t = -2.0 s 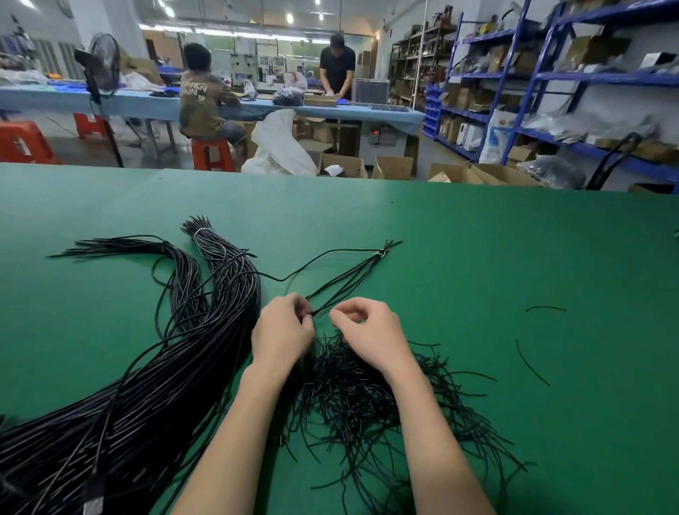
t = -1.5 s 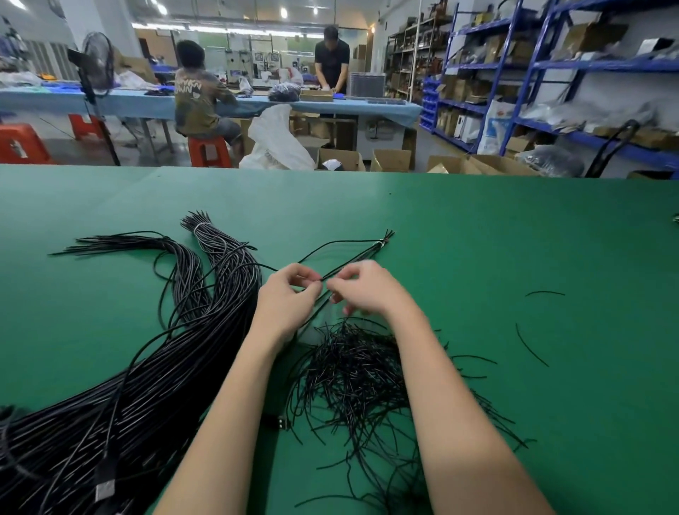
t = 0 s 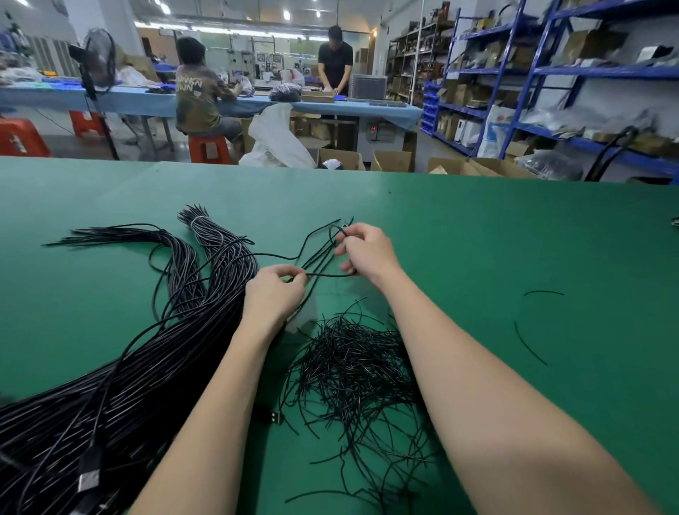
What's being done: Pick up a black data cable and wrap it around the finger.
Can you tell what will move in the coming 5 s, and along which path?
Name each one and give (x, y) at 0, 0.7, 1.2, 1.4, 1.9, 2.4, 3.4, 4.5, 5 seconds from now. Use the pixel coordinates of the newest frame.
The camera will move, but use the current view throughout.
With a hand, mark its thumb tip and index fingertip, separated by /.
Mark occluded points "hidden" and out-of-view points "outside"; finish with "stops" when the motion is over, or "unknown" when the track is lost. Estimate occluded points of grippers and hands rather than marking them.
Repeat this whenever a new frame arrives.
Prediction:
black USB data cable: (327, 275) (374, 235) (354, 276) (349, 278) (336, 293) (321, 304) (325, 277) (326, 265) (356, 288)
left hand: (302, 272)/(307, 275) (353, 223)/(357, 264) (320, 217)/(362, 225) (332, 235)/(366, 248) (295, 224)/(335, 225) (316, 220)/(382, 264) (317, 222)/(375, 233) (303, 219)/(368, 229) (356, 243)/(395, 286)
right hand: (353, 245)/(338, 238) (386, 245)/(373, 242) (369, 279)/(368, 290) (359, 281)/(354, 299) (353, 312)/(354, 327) (344, 311)/(372, 328) (335, 295)/(362, 328) (354, 291)/(379, 324) (375, 254)/(364, 264)

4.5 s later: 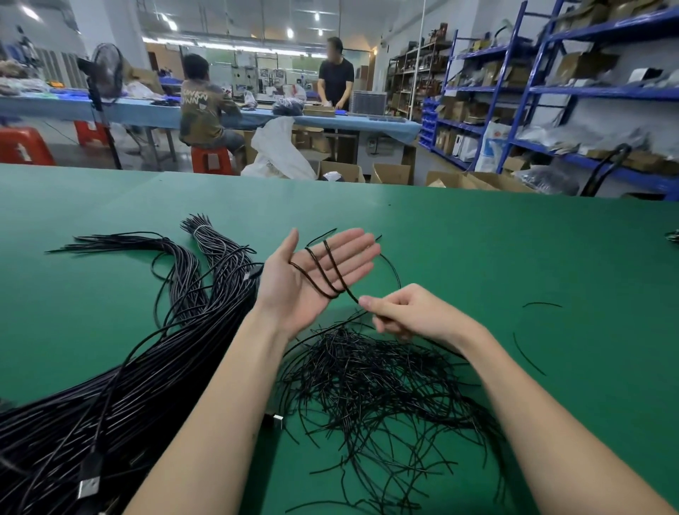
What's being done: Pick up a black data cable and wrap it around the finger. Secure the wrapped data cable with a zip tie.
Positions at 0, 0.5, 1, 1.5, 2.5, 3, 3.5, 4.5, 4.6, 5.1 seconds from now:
black USB data cable: (327, 274) (356, 297) (350, 292) (351, 298) (382, 296) (394, 312) (388, 304) (380, 290) (387, 299) (366, 286)
left hand: (305, 228)/(369, 239) (356, 253)/(394, 296) (348, 246)/(382, 275) (373, 267)/(384, 277) (407, 303)/(407, 328) (403, 288)/(392, 305) (395, 274)/(388, 293) (392, 274)/(398, 290) (398, 284)/(406, 299) (373, 273)/(383, 277)
right hand: (355, 300)/(379, 333) (375, 264)/(364, 273) (375, 285)/(374, 281) (360, 292)/(365, 285) (373, 269)/(376, 259) (378, 265)/(391, 267) (382, 257)/(375, 267) (380, 252)/(376, 273) (374, 260)/(373, 284) (387, 256)/(385, 271)

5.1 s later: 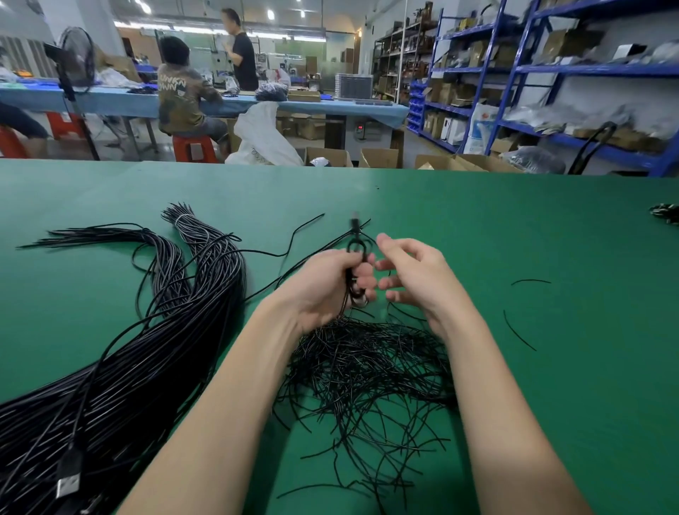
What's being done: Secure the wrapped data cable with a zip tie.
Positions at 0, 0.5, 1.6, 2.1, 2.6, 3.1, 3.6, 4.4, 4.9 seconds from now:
black USB data cable: (355, 268) (330, 256) (374, 277) (349, 261) (335, 256) (345, 257) (356, 249) (353, 245) (362, 247)
thin black tie: hidden hidden hidden hidden (367, 291) (357, 254) (362, 247) (353, 250) (365, 252)
left hand: (362, 254)/(373, 257) (334, 235)/(338, 235) (379, 272)/(375, 270) (358, 260)/(358, 259) (344, 252)/(342, 252) (353, 254)/(354, 250) (361, 248)/(359, 244) (348, 240)/(359, 241) (359, 242)/(371, 241)
right hand: (376, 236)/(375, 252) (333, 305)/(341, 316) (377, 255)/(385, 258) (389, 269)/(394, 277) (368, 283)/(370, 290) (371, 258)/(370, 256) (368, 251)/(365, 251) (358, 258)/(355, 260) (371, 259)/(362, 259)

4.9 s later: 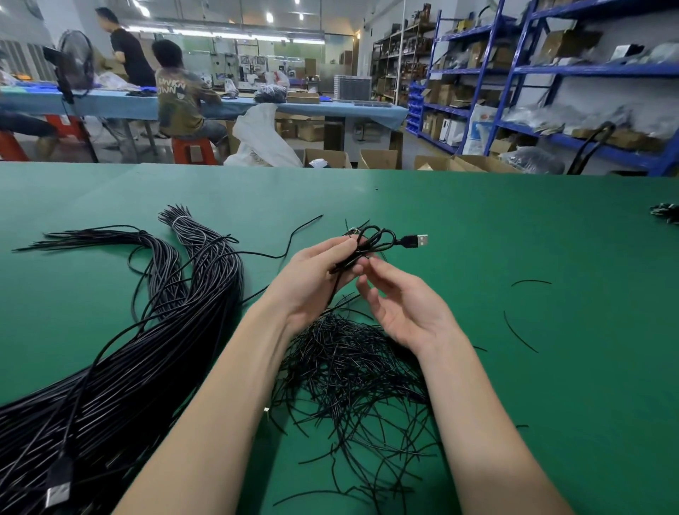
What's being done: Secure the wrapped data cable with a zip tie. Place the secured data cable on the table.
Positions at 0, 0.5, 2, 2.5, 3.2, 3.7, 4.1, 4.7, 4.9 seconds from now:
black USB data cable: (359, 250) (377, 311) (354, 253) (355, 250) (352, 253) (357, 253) (358, 257) (376, 256) (383, 261)
thin black tie: (362, 255) (368, 298) (362, 251) (359, 243) (355, 250) (362, 250) (364, 255) (378, 264) (381, 263)
left hand: (356, 245)/(368, 244) (366, 299)/(369, 300) (359, 254)/(353, 244) (357, 248)/(358, 238) (355, 255)/(361, 256) (360, 250)/(366, 252) (364, 255)/(367, 258) (375, 264)/(378, 255) (370, 259)/(377, 247)
right hand: (368, 262)/(359, 261) (363, 295)/(371, 298) (359, 255)/(359, 250) (364, 243)/(358, 241) (363, 253)/(359, 252) (363, 252)/(363, 247) (365, 254)/(367, 255) (378, 265)/(374, 265) (380, 260)/(372, 264)

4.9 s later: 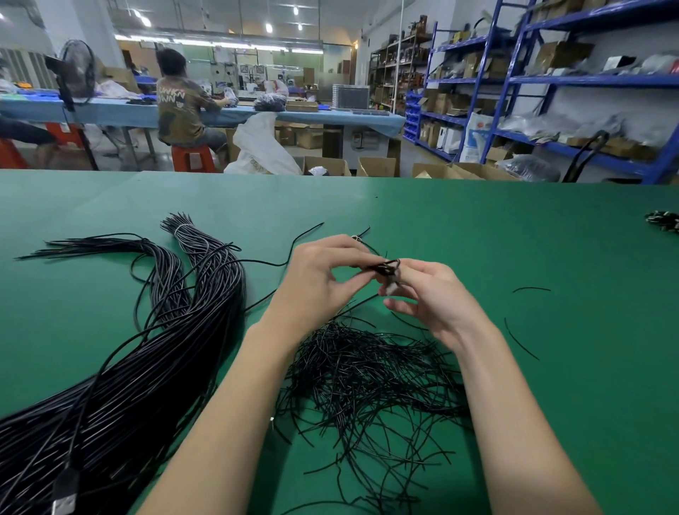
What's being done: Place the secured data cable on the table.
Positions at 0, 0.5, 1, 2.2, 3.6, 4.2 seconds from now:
black USB data cable: (386, 270) (373, 262) (361, 266) (360, 262) (352, 259) (352, 254)
thin black tie: (384, 272) (380, 254) (367, 258) (365, 271) (358, 263) (362, 255)
left hand: (373, 268)/(380, 256) (358, 249)/(361, 254) (365, 261)/(373, 261) (361, 276)/(363, 256) (353, 264)/(355, 257) (355, 257)/(359, 244)
right hand: (383, 269)/(375, 273) (380, 251)/(382, 255) (370, 256)/(374, 264) (367, 266)/(367, 277) (354, 265)/(364, 265) (369, 259)/(368, 250)

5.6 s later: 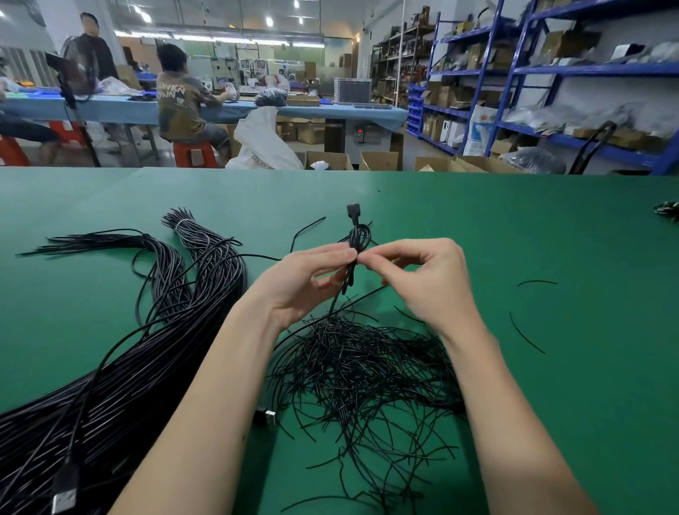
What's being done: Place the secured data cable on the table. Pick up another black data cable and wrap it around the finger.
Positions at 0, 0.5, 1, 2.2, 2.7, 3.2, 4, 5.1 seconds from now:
black USB data cable: (353, 253) (349, 248) (356, 246) (412, 255) (410, 259) (410, 259) (410, 259) hidden
thin black tie: (358, 256) (355, 251) (361, 248) (413, 257) (410, 259) (410, 259) (410, 259) hidden
black USB data cable: (373, 291) (373, 291) (373, 291) (373, 291) (353, 294) (306, 263) (296, 283) (336, 257)
left hand: (356, 258)/(362, 250) (354, 251)/(356, 250) (359, 252)/(358, 241) (344, 249)/(346, 250) (342, 252)/(346, 253) (322, 253)/(321, 258) (316, 258)/(317, 261) (286, 231)/(321, 234)
right hand: (361, 253)/(363, 255) (357, 256)/(357, 246) (367, 248)/(364, 257) (417, 259)/(420, 254) (351, 273)/(364, 271) (315, 269)/(304, 268) (311, 283)/(310, 276) (406, 245)/(398, 254)

